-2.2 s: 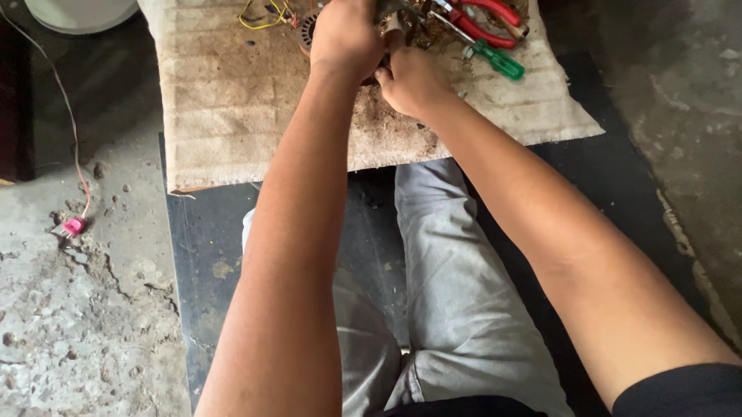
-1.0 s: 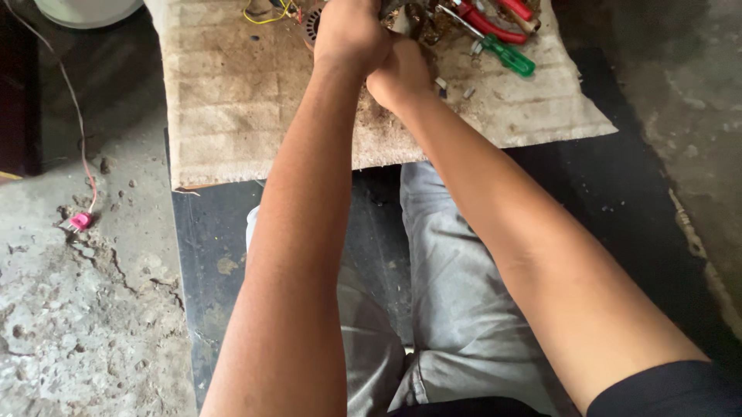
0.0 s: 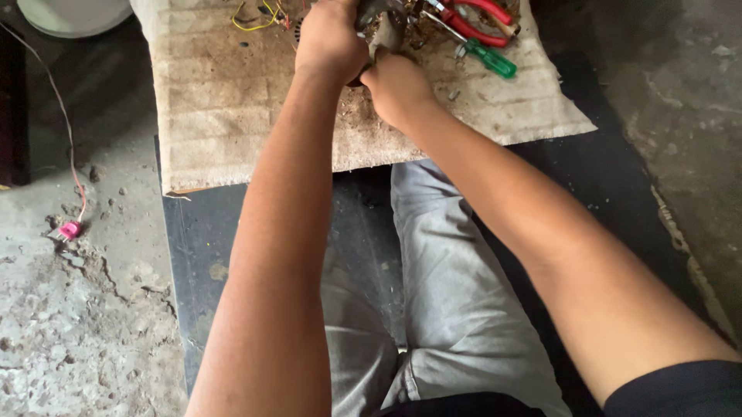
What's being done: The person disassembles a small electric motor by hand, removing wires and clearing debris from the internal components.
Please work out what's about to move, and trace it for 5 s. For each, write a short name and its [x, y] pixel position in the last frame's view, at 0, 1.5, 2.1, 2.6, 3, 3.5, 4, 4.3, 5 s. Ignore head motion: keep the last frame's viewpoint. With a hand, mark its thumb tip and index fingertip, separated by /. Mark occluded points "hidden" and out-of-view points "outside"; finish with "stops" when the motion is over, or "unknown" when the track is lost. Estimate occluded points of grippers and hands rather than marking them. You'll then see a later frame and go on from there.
left hand: [351, 39]/[360, 4] [358, 27]/outside [358, 31]/[365, 7] [360, 32]/outside [362, 39]/outside [355, 29]/outside [350, 28]/outside stops
right hand: [385, 84]/[375, 81] [393, 92]/[388, 95] [407, 84]/[390, 83] [401, 84]/[385, 83] [404, 90]/[386, 79] [374, 90]/[356, 86] [408, 86]/[383, 79] [388, 84]/[372, 78] [386, 90]/[367, 79]

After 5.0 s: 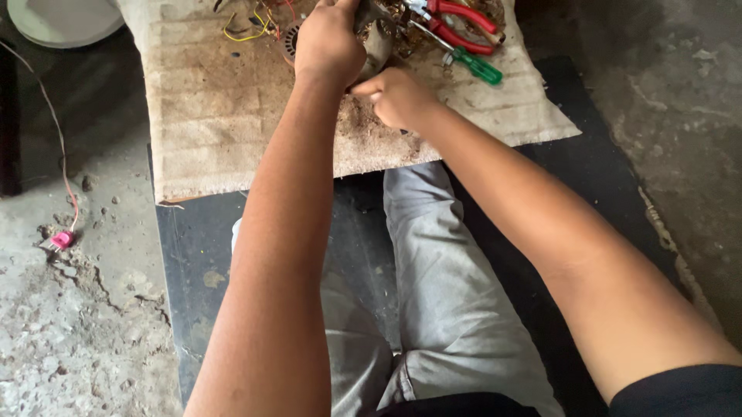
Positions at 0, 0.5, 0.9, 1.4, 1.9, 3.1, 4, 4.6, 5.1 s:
right hand: [381, 97]/[362, 87] [384, 91]/[367, 85] [374, 93]/[358, 88] [353, 95]/[338, 92] [390, 94]/[369, 86] [363, 100]/[343, 93] [391, 100]/[373, 85] [351, 99]/[332, 90] [384, 99]/[368, 93]

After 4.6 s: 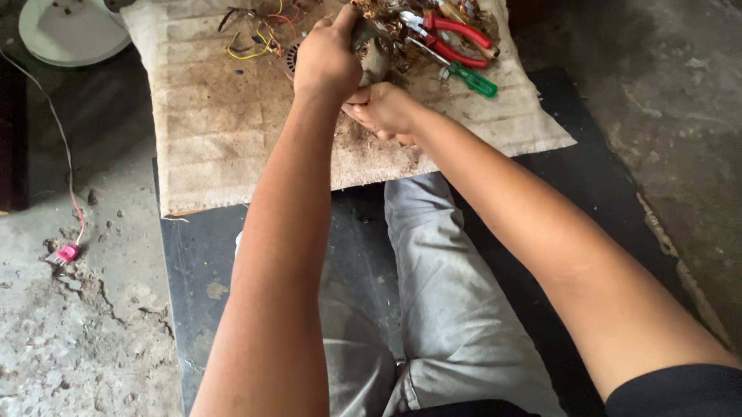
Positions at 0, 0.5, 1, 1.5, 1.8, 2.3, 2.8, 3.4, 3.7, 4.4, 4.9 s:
grey metal motor housing: [370, 53] [371, 56] [373, 54] [369, 54] [369, 58] [355, 63] [376, 37] [354, 57] [358, 36] [357, 49] [358, 52]
small dark piece of sandpaper: hidden hidden hidden hidden [414, 78] [391, 95] [439, 56] [424, 71] [396, 84] stops
left hand: [344, 51]/[356, 14] [343, 56]/[353, 11] [342, 55]/[356, 9] [343, 52]/[355, 11] [349, 62]/[355, 16] [343, 63]/[337, 39] [358, 73]/[361, 42] [335, 88]/[346, 57] [349, 69]/[340, 37] [354, 75]/[354, 19] [343, 51]/[347, 7]
right hand: [349, 110]/[330, 102] [381, 109]/[366, 104] [360, 106]/[351, 107] [379, 110]/[360, 105] [412, 73]/[401, 61] [389, 102]/[390, 94] [439, 64]/[438, 60] [412, 76]/[411, 69] [403, 93]/[399, 80] [403, 91]/[402, 88] [395, 88]/[398, 87]

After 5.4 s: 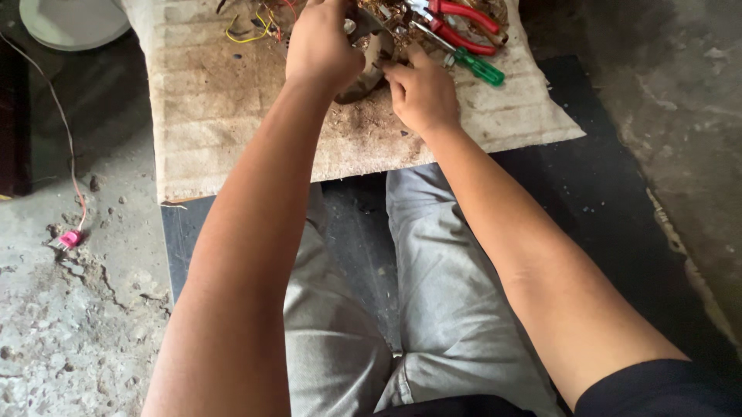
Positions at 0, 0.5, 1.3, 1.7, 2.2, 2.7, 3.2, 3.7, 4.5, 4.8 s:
grey metal motor housing: [366, 53] [373, 36] [371, 47] [371, 52] [367, 57] stops
small dark piece of sandpaper: [385, 64] [390, 59] hidden hidden hidden hidden [363, 96] [380, 66] hidden hidden
left hand: [350, 44]/[350, 7] [364, 40]/[358, 6] [391, 11]/[370, 12] [383, 17]/[369, 11] [379, 20]/[364, 11] [376, 20]/[364, 13] [376, 18]/[365, 11] [373, 22]/[360, 14] stops
right hand: [392, 76]/[384, 70] [396, 77]/[390, 68] [363, 95]/[359, 98] [363, 100]/[353, 97] [392, 89]/[374, 81] [379, 94]/[370, 95] [372, 94]/[363, 97] [402, 92]/[389, 82] [389, 87]/[375, 80] [395, 92]/[383, 84]

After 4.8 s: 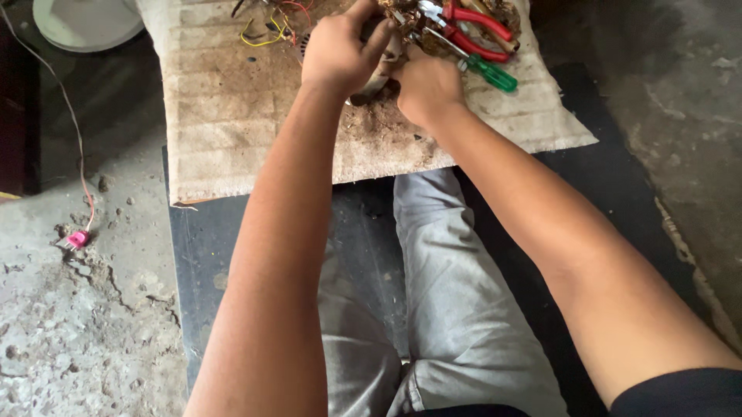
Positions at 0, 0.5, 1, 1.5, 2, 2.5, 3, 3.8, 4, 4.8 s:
grey metal motor housing: [379, 60] [378, 63] [380, 58] [381, 60] [379, 61] [379, 61] [373, 23] [366, 40] [362, 55] [395, 39]
small dark piece of sandpaper: hidden hidden [377, 91] [369, 93] [405, 75] [443, 57] [436, 58] [435, 63] [429, 63] [417, 69]
left hand: [393, 25]/[379, 19] [390, 26]/[378, 17] [393, 23]/[379, 14] [392, 24]/[379, 16] [393, 27]/[378, 20] [392, 27]/[378, 18] [406, 72]/[396, 41] [377, 52]/[341, 16] [372, 44]/[340, 16] [396, 49]/outside
right hand: [408, 94]/[396, 87] [405, 88]/[396, 90] [373, 92]/[372, 89] [364, 100]/[361, 97] [389, 89]/[387, 93] [416, 58]/[418, 59] [421, 55]/[422, 60] [420, 57]/[421, 63] [419, 60]/[419, 65] [407, 70]/[410, 70]

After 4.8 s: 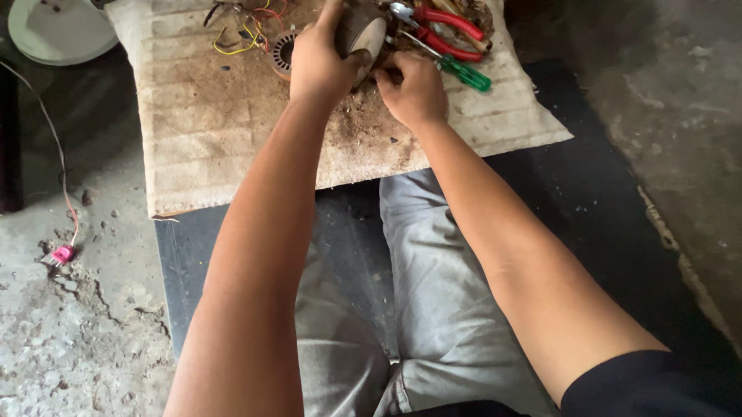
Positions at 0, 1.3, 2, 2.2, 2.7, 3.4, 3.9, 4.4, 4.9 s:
grey metal motor housing: [362, 44] [365, 51] [355, 45] [352, 41] [349, 52] [333, 67] [311, 65] [334, 77] [336, 74]
small dark piece of sandpaper: [387, 73] hidden [359, 89] [362, 88] [368, 85] [397, 54] [392, 68] [403, 50] [386, 76]
left hand: [364, 54]/[341, 4] [367, 44]/[367, 14] [348, 60]/[350, 10] [333, 56]/[342, 6] [337, 56]/[337, 9] [346, 46]/[311, 4] [324, 80]/[286, 8] [363, 66]/[316, 35] [364, 25]/[330, 25]
right hand: [377, 74]/[381, 73] [365, 99]/[354, 96] [365, 89]/[364, 85] [368, 93]/[363, 97] [366, 86]/[364, 82] [388, 57]/[385, 54] [380, 67]/[376, 66] [397, 55]/[397, 56] [376, 76]/[378, 77]

